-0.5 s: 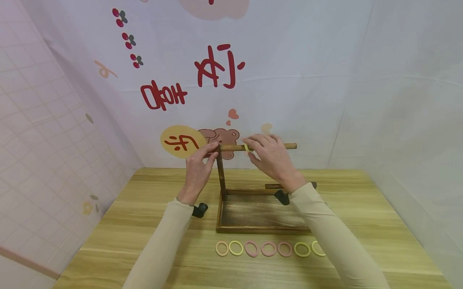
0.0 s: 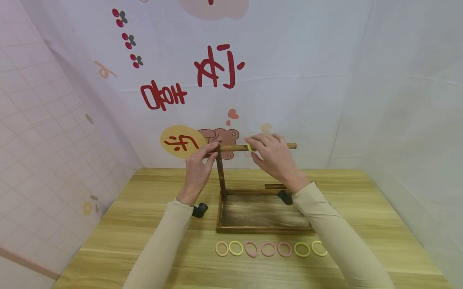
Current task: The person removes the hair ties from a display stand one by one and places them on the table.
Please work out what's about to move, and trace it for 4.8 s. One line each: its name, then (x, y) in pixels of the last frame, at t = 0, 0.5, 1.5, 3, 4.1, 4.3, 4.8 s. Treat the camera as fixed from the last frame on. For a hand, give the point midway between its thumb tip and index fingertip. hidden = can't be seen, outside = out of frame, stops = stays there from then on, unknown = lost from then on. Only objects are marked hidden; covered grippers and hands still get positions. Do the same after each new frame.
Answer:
yellow hair tie: (250, 149) (253, 148) (260, 148) (267, 148) (272, 147) (274, 147) (277, 147)
right hand: (249, 147) (252, 147) (259, 146) (266, 146) (273, 146) (274, 146) (278, 146)

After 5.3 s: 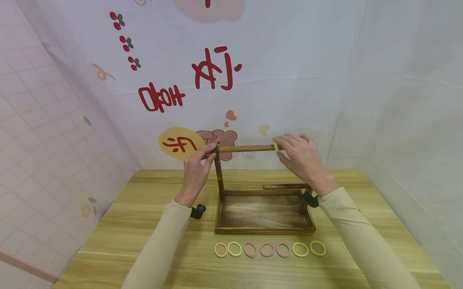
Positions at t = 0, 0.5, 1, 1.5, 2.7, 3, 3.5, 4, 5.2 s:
yellow hair tie: (276, 148) (279, 147) (281, 147) (283, 148) (290, 147) (294, 147) (304, 150) (316, 163) (334, 211)
right hand: (277, 147) (279, 146) (282, 146) (285, 147) (291, 147) (295, 146) (305, 150) (318, 161) (336, 212)

